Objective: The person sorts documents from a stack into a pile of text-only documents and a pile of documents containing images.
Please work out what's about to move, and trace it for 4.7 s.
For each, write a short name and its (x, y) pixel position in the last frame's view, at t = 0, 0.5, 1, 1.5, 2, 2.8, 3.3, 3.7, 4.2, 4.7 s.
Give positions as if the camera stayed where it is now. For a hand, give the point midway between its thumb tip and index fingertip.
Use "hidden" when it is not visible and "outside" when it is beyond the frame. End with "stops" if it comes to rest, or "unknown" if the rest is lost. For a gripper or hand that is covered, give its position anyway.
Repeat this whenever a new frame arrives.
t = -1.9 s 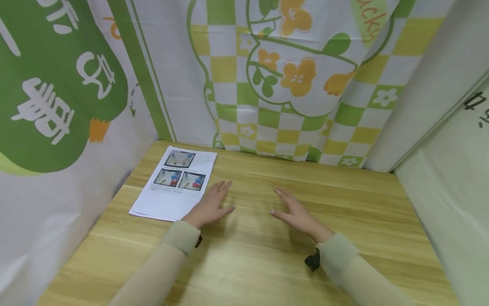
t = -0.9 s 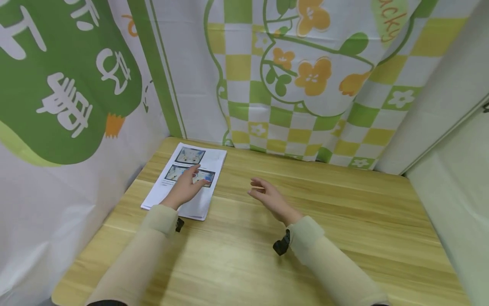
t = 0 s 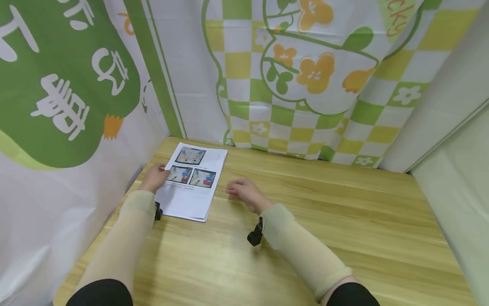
printed sheet with three photos: (189, 180) (189, 180) (189, 180) (190, 179) (191, 178) (198, 177) (205, 182) (213, 180) (229, 178) (244, 181)
left hand: (171, 167) (167, 175) (168, 175) (169, 176) (170, 174) (172, 175) (180, 179) (189, 174) (202, 170) (218, 173)
right hand: (232, 185) (224, 189) (219, 191) (216, 192) (216, 189) (228, 187) (237, 188) (246, 186) (262, 188) (278, 193)

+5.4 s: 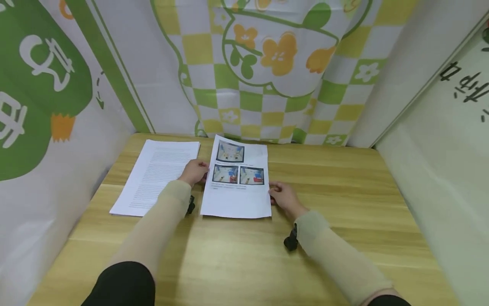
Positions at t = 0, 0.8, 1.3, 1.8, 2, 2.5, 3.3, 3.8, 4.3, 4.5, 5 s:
left hand: (214, 168) (217, 171) (217, 170) (218, 173) (218, 174) (189, 167) (145, 160) (136, 162) (134, 170) (135, 171) (139, 174)
right hand: (272, 187) (274, 189) (276, 189) (276, 188) (277, 188) (265, 184) (231, 173) (210, 174) (195, 187) stops

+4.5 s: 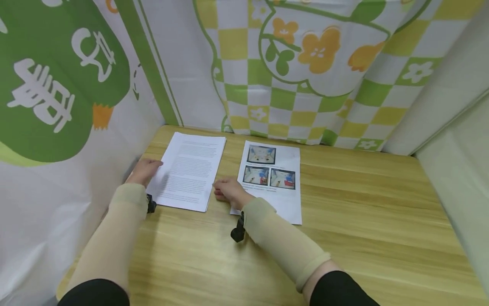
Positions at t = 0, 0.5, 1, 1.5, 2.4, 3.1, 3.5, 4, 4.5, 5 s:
text-only printed sheet: (188, 170) (188, 170) (189, 171) (190, 170) (193, 167) (193, 163) (199, 165) (213, 171) (232, 173) (250, 176)
left hand: (164, 163) (168, 166) (167, 165) (166, 164) (167, 163) (168, 161) (173, 164) (185, 164) (202, 163) (218, 163)
right hand: (217, 184) (216, 182) (216, 182) (220, 181) (227, 180) (227, 179) (233, 178) (248, 181) (268, 185) (285, 190)

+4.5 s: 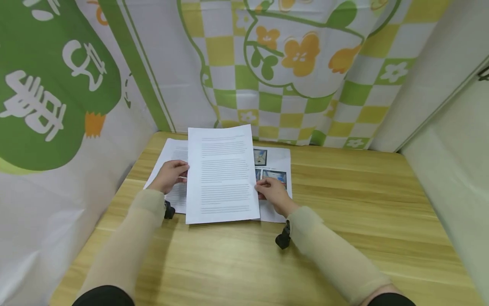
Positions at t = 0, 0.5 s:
text-only printed sheet: (222, 174) (239, 176)
left hand: (195, 166) (210, 167)
right hand: (259, 185) (276, 190)

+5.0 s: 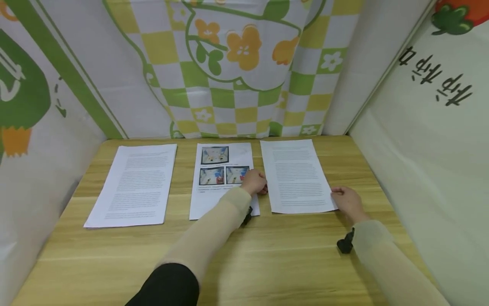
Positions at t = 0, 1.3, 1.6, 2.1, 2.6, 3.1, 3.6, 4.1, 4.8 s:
left hand: (269, 181) (174, 166) (150, 165) (121, 178) (110, 185) (114, 188) (113, 192) stops
right hand: (335, 193) (278, 173) (250, 172) (207, 189) (182, 197) (173, 198) (168, 199) (167, 199) (165, 202)

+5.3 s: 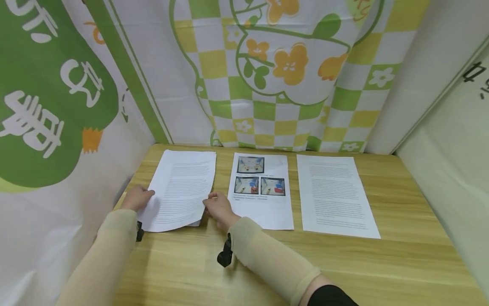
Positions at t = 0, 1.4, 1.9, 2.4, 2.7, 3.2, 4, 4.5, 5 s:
text-only printed sheet: (178, 189) (195, 190) (211, 184) (237, 184) (252, 185) (276, 185) (308, 186) (333, 191) (340, 193)
left hand: (154, 194) (168, 182) (183, 177) (206, 177) (221, 178) (244, 177) (274, 174) (297, 177) (305, 177)
right hand: (209, 199) (234, 202) (252, 196) (277, 197) (291, 199) (315, 201) (349, 217) (377, 223) (384, 221)

